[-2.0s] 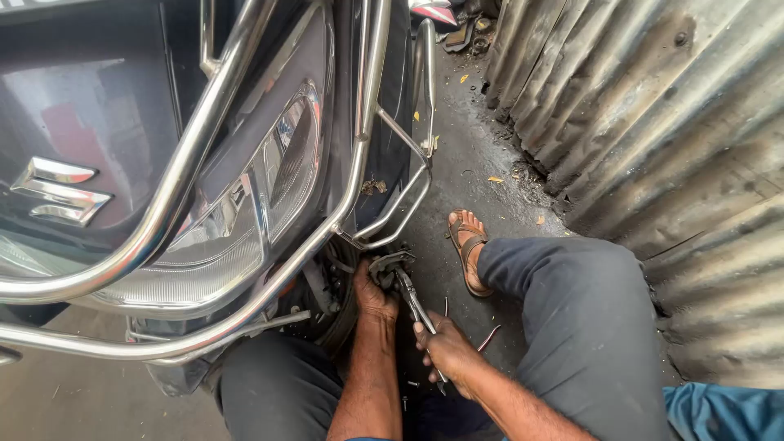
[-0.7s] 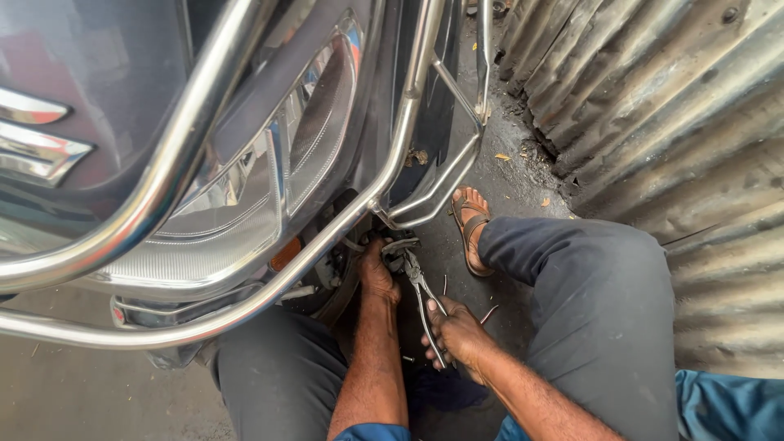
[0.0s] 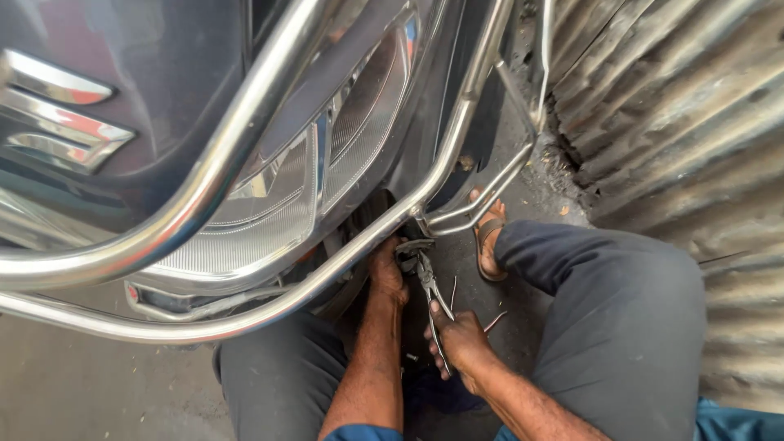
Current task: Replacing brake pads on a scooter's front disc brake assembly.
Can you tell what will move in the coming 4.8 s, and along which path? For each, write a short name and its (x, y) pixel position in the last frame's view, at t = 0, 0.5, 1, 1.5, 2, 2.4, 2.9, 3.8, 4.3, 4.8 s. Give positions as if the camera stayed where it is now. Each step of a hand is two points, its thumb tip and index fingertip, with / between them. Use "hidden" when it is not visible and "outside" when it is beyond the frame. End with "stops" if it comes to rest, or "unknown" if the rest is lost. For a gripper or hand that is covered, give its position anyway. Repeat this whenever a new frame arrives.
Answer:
silver combination pliers: (435, 300) (424, 291) (418, 287) (412, 283) (397, 308) (429, 270) (429, 265) (420, 263) (423, 278) (433, 274)
metal brake caliper with bracket: (412, 254) (404, 248) (397, 242) (390, 237) (389, 243) (399, 224) (403, 219) (391, 219) (384, 238) (386, 231)
left hand: (394, 239)/(397, 239) (373, 253)/(402, 262) (359, 249)/(390, 257) (371, 224)/(383, 223) (370, 228)/(380, 224) (378, 210)/(388, 205) (385, 203)/(393, 203) (373, 213)/(381, 206) (362, 217)/(372, 215) (368, 222)/(379, 219)
right hand: (432, 301)/(431, 338) (419, 287)/(417, 321) (407, 307)/(404, 320) (404, 301)/(402, 297) outside (422, 276)/(443, 306) (426, 268)/(432, 299) (417, 271)/(412, 296) (424, 289)/(432, 288) (434, 281)/(448, 297)

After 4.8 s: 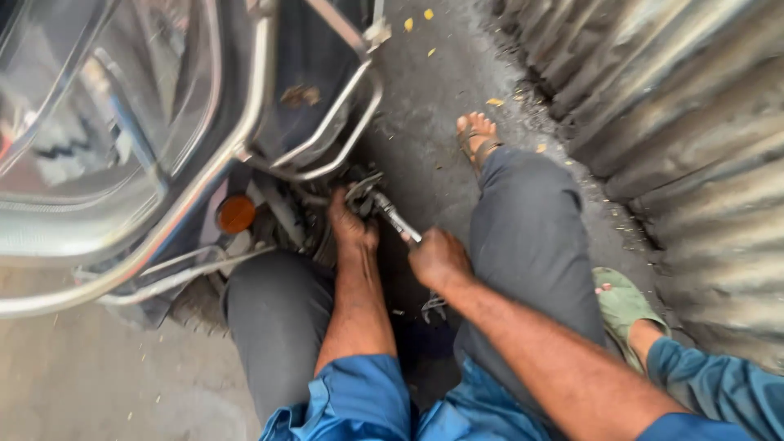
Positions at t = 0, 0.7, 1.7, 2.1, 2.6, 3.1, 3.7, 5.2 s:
silver combination pliers: (405, 230) (396, 230) (406, 255) (440, 233) (454, 236) stops
red-handled slip-joint pliers: (437, 303) (437, 303) (437, 303) (437, 303) (444, 309) (419, 263) (379, 318) (417, 299)
metal brake caliper with bracket: (361, 196) (352, 207) (307, 246) (324, 253) (321, 243) (319, 234) (319, 234) (337, 263)
left hand: (343, 189)/(353, 185) (331, 196)/(344, 187) (265, 228)/(320, 222) (296, 223)/(328, 229) (336, 270)/(340, 267) (426, 283)/(413, 262) (372, 305)/(381, 299) (314, 265)/(326, 248)
right hand: (405, 236)/(422, 252) (392, 231)/(402, 266) (403, 270)/(407, 279) (442, 254)/(445, 235) (446, 294)/(440, 288) (452, 271)/(463, 268) (413, 332)/(423, 326) (471, 313)/(439, 299)

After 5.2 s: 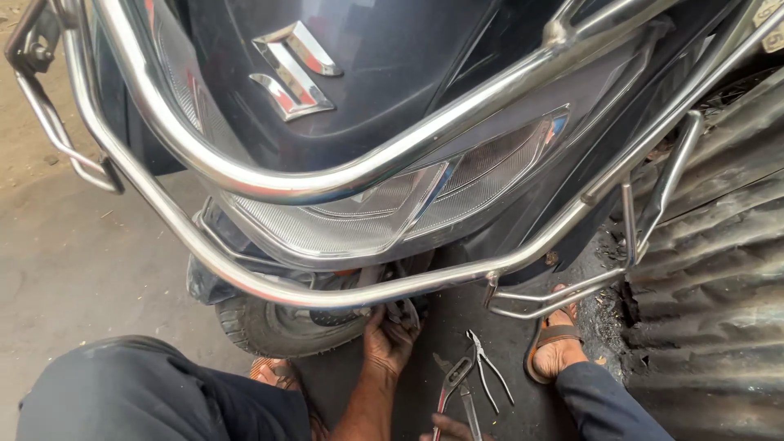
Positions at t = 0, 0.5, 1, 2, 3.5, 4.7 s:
red-handled slip-joint pliers: (459, 394) (446, 381) (433, 368) (431, 372) (424, 379) (423, 375)
metal brake caliper with bracket: (399, 315) (415, 311) (421, 305) (416, 319) (411, 318) (422, 317)
left hand: (380, 304)/(395, 296) (396, 289)/(417, 298) (408, 279)/(421, 294) (417, 279)/(418, 302) (407, 303)/(412, 321) (396, 309)/(413, 321)

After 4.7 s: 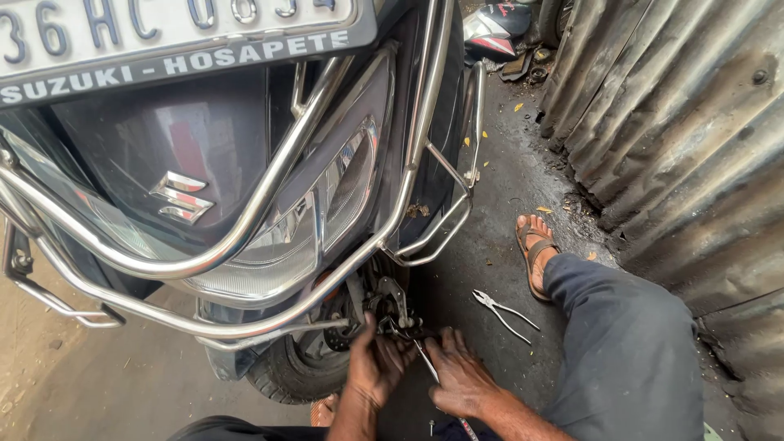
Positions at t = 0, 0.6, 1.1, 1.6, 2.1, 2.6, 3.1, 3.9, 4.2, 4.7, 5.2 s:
red-handled slip-joint pliers: (424, 355) (429, 357) (435, 352) (443, 351) (453, 345) (453, 339) (457, 320) (460, 356) stops
left hand: (371, 312)/(395, 314) (422, 316)/(443, 327) (450, 336)/(449, 328) (457, 327)/(462, 331) (452, 325)/(457, 321) (450, 315)/(458, 315) (454, 299)/(463, 309) (469, 332)/(467, 337) (468, 329)/(468, 338) (462, 325)/(467, 341) (468, 328)/(468, 342)
right hand: (440, 391)/(432, 336) (439, 422)/(469, 330) (451, 421)/(467, 326) (454, 412)/(471, 328) (473, 410)/(486, 319) (476, 402)/(482, 313) (472, 373)/(486, 293) (478, 418)/(488, 335) (479, 418)/(490, 340) (473, 419)/(493, 332) (478, 418)/(486, 337)

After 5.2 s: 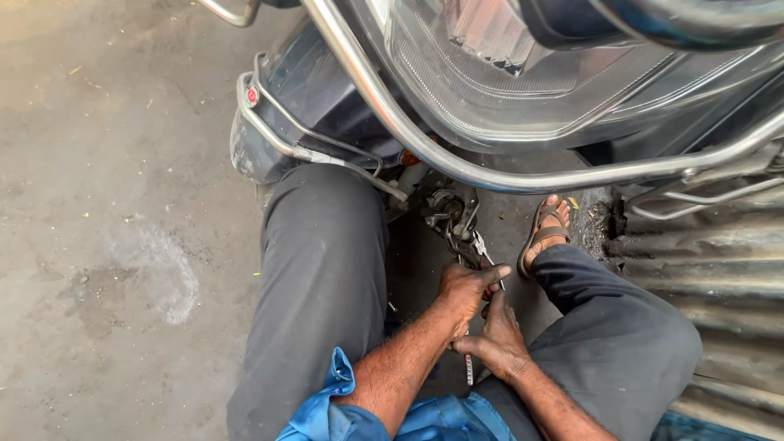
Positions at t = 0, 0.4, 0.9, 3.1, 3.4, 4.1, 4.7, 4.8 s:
red-handled slip-joint pliers: (473, 285) (480, 287) (478, 278) hidden (457, 277) (451, 272) (459, 272) (452, 269)
metal brake caliper with bracket: (451, 212) (451, 212) (451, 212) (492, 222) (487, 211) (479, 209) (466, 211) (463, 209)
left hand: (508, 272)/(495, 283) (510, 273)/(496, 287) (511, 269)/(494, 274) (473, 194)/(459, 218) (467, 187)/(452, 214) (452, 186)/(451, 208) (430, 190)/(432, 204) (424, 207)/(429, 228)

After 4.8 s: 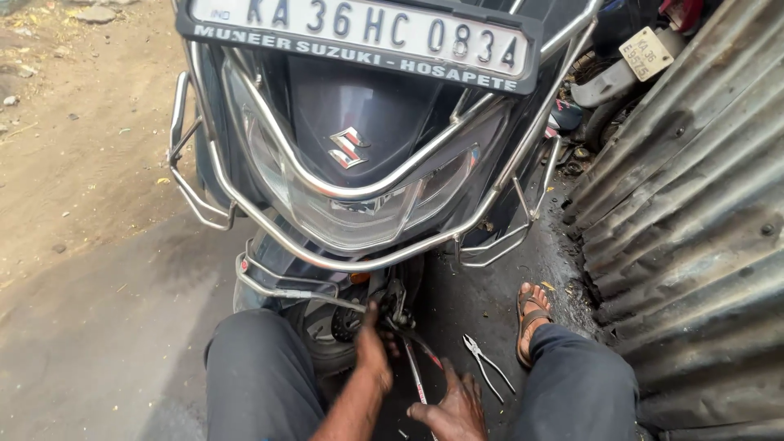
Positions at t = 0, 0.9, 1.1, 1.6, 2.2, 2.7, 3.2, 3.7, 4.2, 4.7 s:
red-handled slip-joint pliers: (418, 356) (423, 378) (426, 384) (421, 370) (429, 371) (431, 367) (429, 370) (429, 370) (446, 372) (451, 357)
left hand: (377, 310)/(393, 326) (436, 359)/(438, 373) (437, 377)/(436, 388) (422, 351)/(424, 351) (426, 353)/(429, 347) (430, 351)/(436, 357) (423, 350)/(432, 353) (423, 351)/(419, 345) (455, 348)/(447, 346) (465, 345)/(454, 348)
right hand: (415, 416)/(451, 361) (454, 388)/(446, 368) (448, 373)/(452, 365) (456, 363)/(461, 361) (441, 367)/(447, 374) (445, 358)/(451, 367) (436, 364)/(440, 383) (435, 431)/(463, 367) (443, 431)/(481, 365) (459, 422)/(481, 370)

